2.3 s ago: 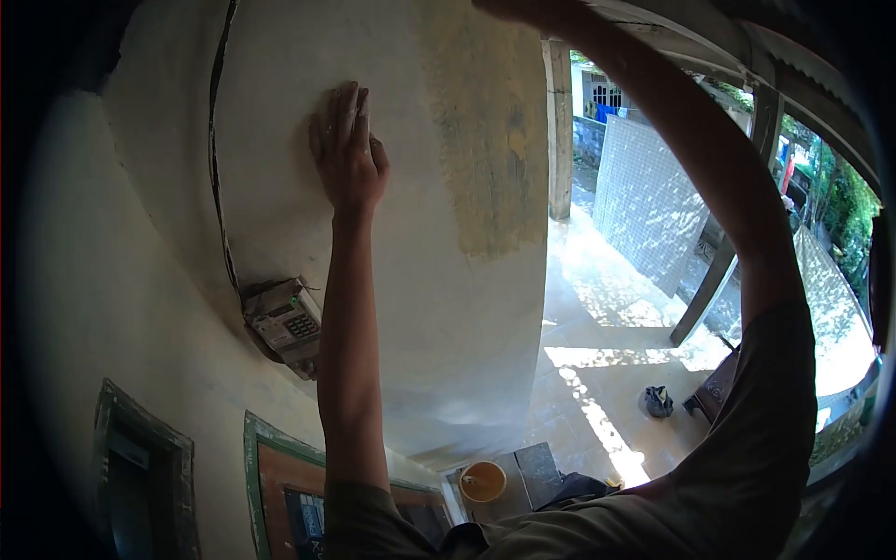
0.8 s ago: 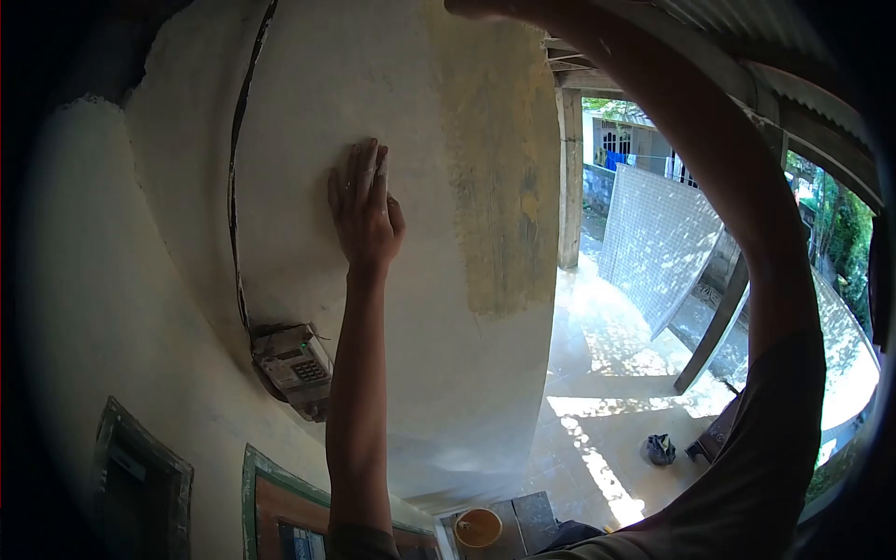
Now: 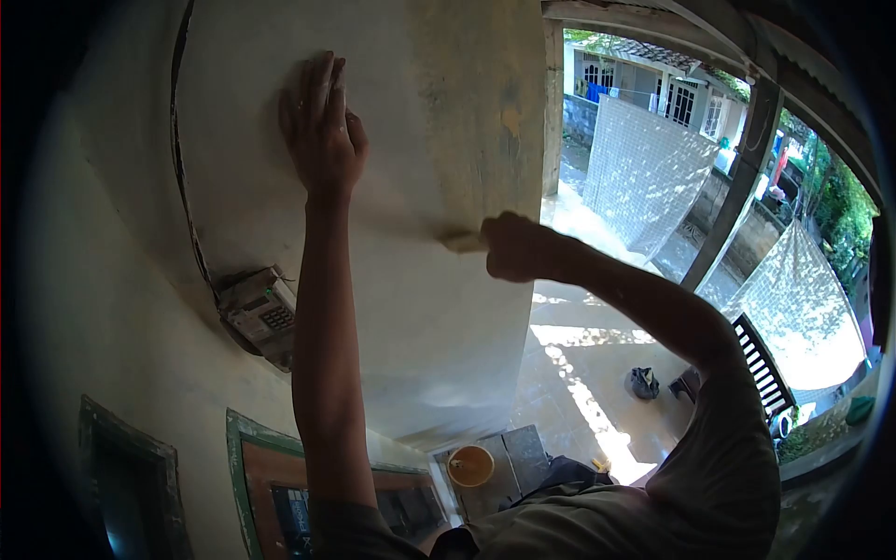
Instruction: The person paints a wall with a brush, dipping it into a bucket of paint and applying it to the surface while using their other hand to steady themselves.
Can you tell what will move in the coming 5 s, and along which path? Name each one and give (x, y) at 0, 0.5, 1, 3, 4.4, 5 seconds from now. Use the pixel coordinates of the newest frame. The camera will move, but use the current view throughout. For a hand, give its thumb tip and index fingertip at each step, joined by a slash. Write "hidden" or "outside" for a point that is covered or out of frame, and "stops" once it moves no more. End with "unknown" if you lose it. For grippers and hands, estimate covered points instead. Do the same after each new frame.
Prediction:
wide paint brush: (469, 242) outside hidden hidden hidden (495, 363)
right hand: (499, 251)/(495, 239) outside outside unknown

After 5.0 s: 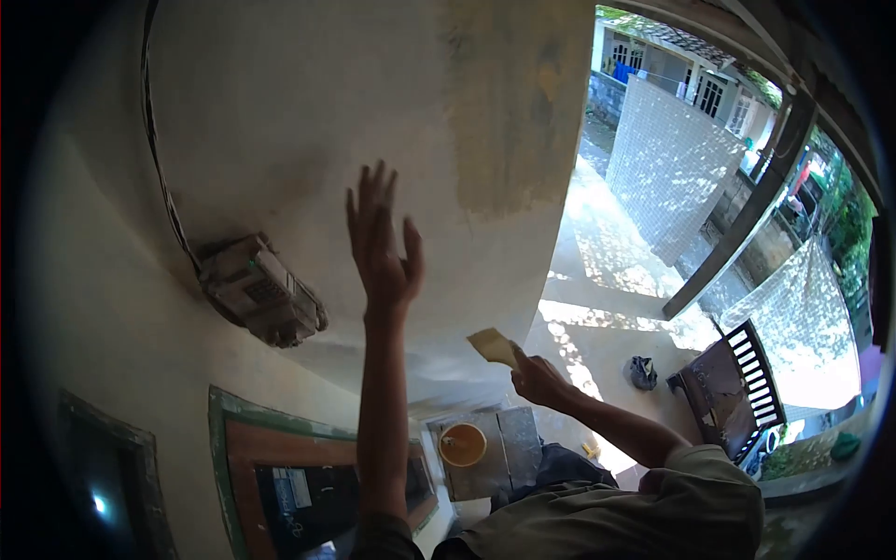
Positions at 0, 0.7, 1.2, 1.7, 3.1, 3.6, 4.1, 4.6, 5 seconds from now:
wide paint brush: (500, 350) (463, 438) (464, 433) (458, 436) (480, 443) (488, 430) (519, 243) (580, 77) (558, 95)
left hand: (407, 219)/(394, 176) (455, 472)/(435, 472) (467, 464)/(452, 467) (471, 465)/(455, 467) (472, 468)/(455, 469) (419, 461)/(420, 462) (400, 276)/(393, 243) (405, 177)/(416, 138) (406, 178)/(417, 140)
right hand: (515, 374)/(512, 343) (473, 437)/(478, 431) (472, 435)/(473, 435) (467, 439)/(463, 436) (498, 444)/(495, 437) (505, 436)/(509, 429) (535, 294)/(543, 281) (587, 142)/(602, 108) (571, 155)/(577, 122)

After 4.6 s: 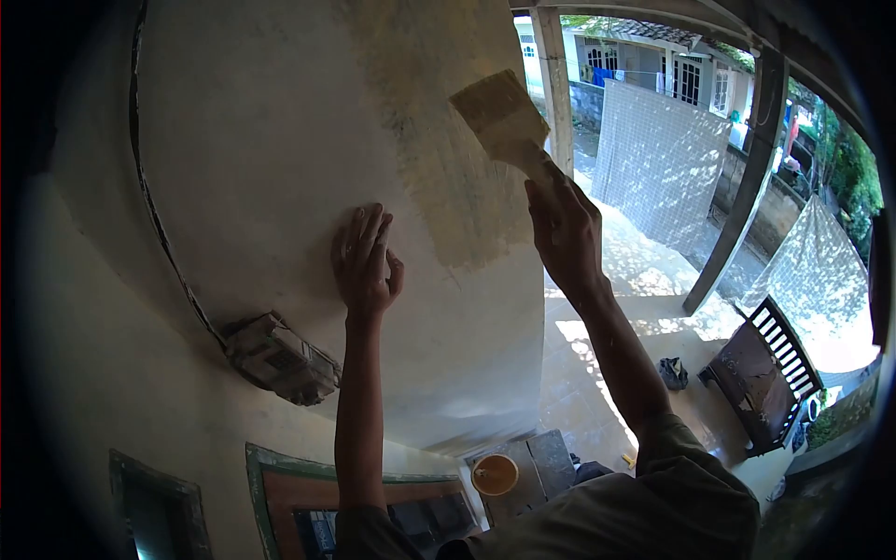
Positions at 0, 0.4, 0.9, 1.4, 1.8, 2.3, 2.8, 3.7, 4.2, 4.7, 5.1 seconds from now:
wide paint brush: (512, 132) (498, 152) (499, 173) (511, 194) (520, 211) (488, 68) (473, 51) (510, 4) (541, 228) (495, 89) (505, 106)
right hand: (531, 192)/(539, 156) (520, 206)/(521, 173) (535, 171)/(532, 157) outside (542, 254)/(539, 225) (526, 66)/(515, 58) (502, 108)/(489, 72) (540, 34)/(534, 23) (564, 275)/(559, 251) (534, 80)/(537, 77) (530, 169)/(522, 132)

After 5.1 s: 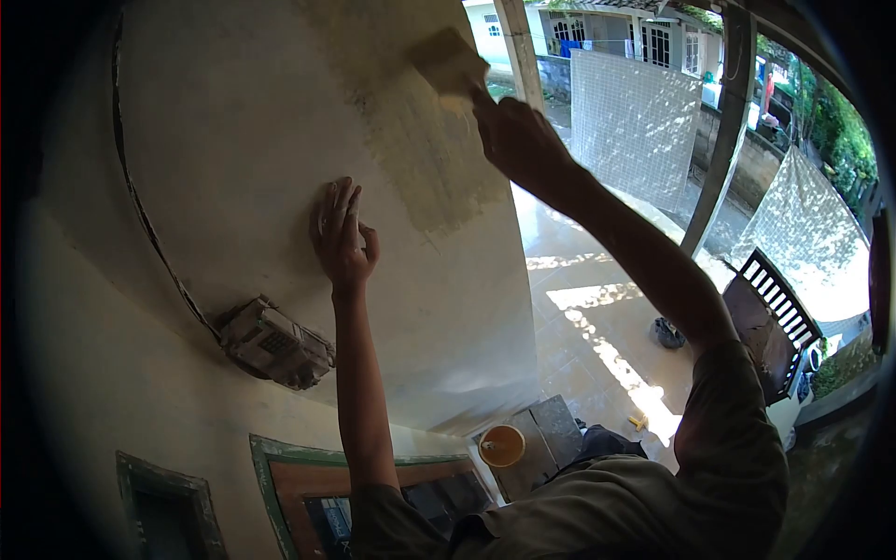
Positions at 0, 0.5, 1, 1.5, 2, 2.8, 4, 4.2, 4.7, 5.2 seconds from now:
wide paint brush: (456, 70) (513, 326) (497, 427) (500, 439) (499, 454) (501, 446) (513, 439) (504, 425) (493, 207) (437, 115)
left hand: (358, 222)/(356, 187) (374, 266)/(371, 236) (465, 439)/(470, 443) (515, 466)/(499, 473) (519, 464)/(505, 471) (518, 468)/(502, 469) (513, 471)/(497, 472) (488, 468)/(477, 462) (395, 307)/(382, 282) (362, 193)/(345, 162)
right hand: (486, 124)/(475, 92) (526, 348)/(532, 323) (508, 429)/(511, 422) (507, 439)/(510, 434) (508, 451)/(505, 451) (515, 441)/(512, 440) (531, 437)/(527, 434) (525, 427)/(518, 420) (516, 251)/(519, 222) (459, 168)/(466, 138)

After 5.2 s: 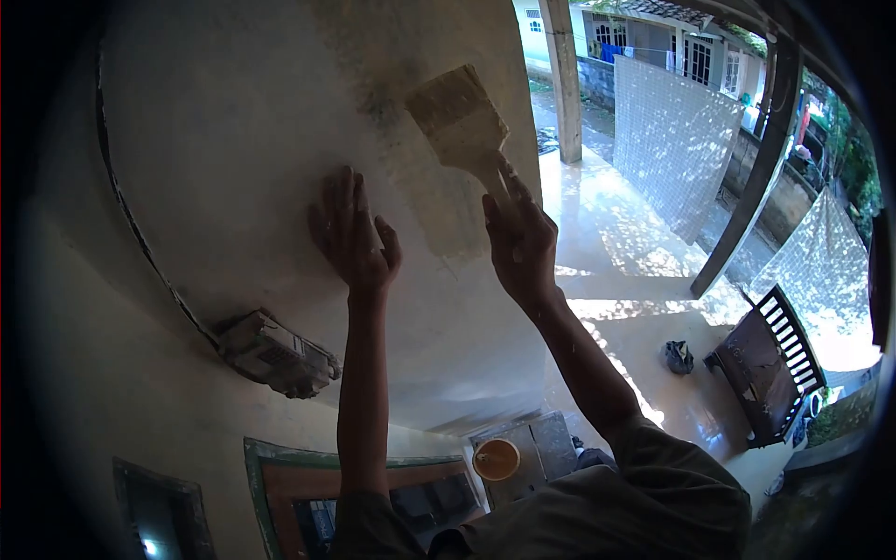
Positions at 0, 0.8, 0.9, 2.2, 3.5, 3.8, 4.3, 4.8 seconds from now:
wide paint brush: (469, 134) (522, 102) (528, 107) (493, 45) hidden (463, 134) (456, 176) (452, 148)
right hand: (490, 202)/(503, 167) (529, 172)/(534, 144) (539, 174)/(546, 142) (522, 115)/(524, 76) unknown

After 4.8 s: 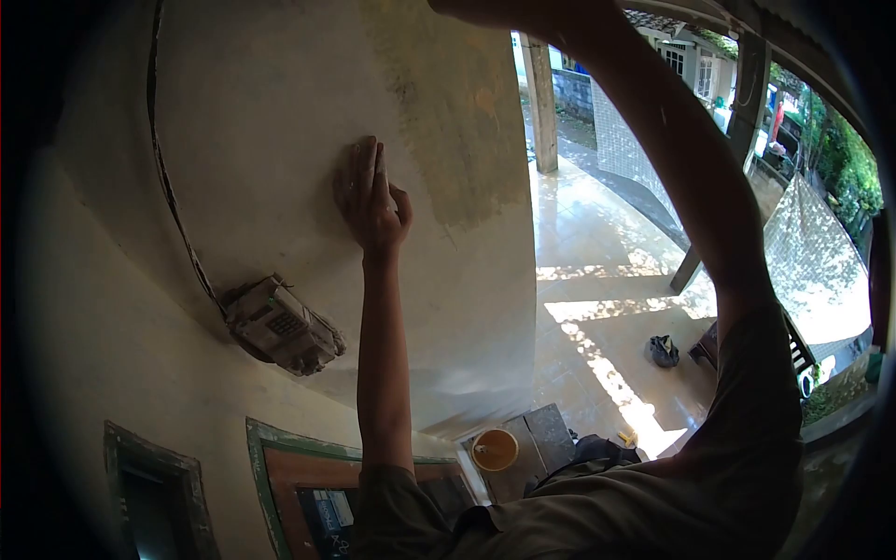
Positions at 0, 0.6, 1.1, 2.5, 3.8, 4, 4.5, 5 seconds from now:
wide paint brush: (463, 119) (460, 92) (498, 239) hidden hidden (467, 33) (522, 332) (518, 413)

